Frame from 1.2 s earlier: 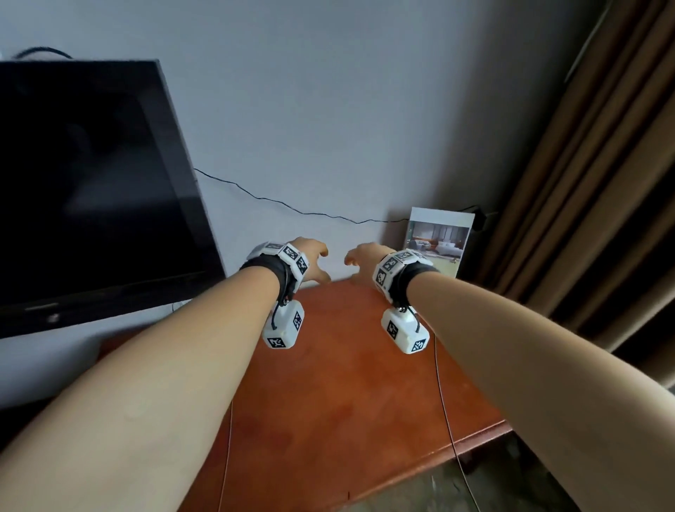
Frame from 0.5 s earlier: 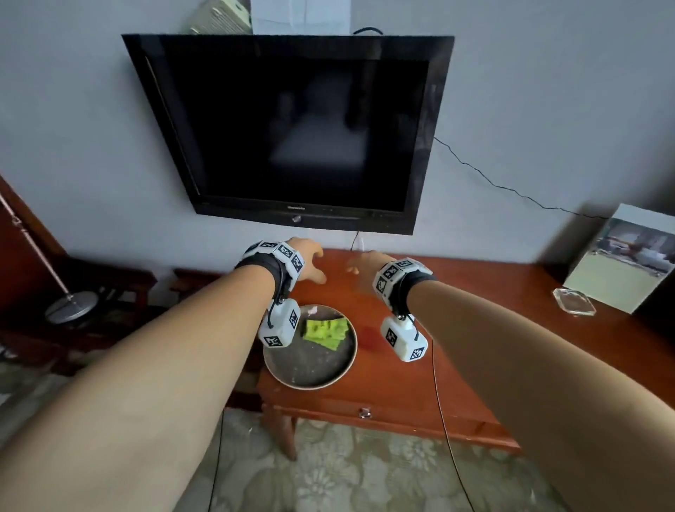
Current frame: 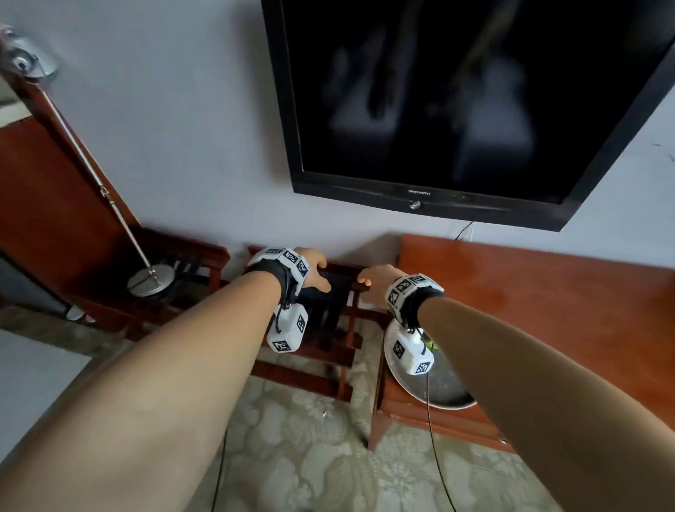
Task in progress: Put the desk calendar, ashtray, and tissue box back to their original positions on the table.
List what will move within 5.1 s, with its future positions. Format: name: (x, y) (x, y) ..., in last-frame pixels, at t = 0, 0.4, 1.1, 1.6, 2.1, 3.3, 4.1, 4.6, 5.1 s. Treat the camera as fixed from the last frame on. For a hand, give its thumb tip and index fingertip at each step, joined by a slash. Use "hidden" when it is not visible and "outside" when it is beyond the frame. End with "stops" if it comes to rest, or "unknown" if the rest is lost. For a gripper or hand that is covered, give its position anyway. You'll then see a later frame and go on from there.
dark blue tissue box: (332, 285) (332, 285) (332, 285) (319, 284) (321, 262) (592, 299) outside outside (660, 285)
left hand: (333, 290)/(323, 265) (285, 275)/(283, 259) (301, 277)/(303, 267) (299, 300)/(315, 271) (293, 272)/(317, 246) (533, 306)/(592, 247) outside outside (647, 304)/(641, 263)
right hand: (364, 297)/(366, 293) (322, 281)/(321, 280) (326, 279)/(330, 277) (331, 304)/(329, 273) (327, 285)/(331, 250) (627, 355)/(634, 271) outside outside outside/(665, 267)

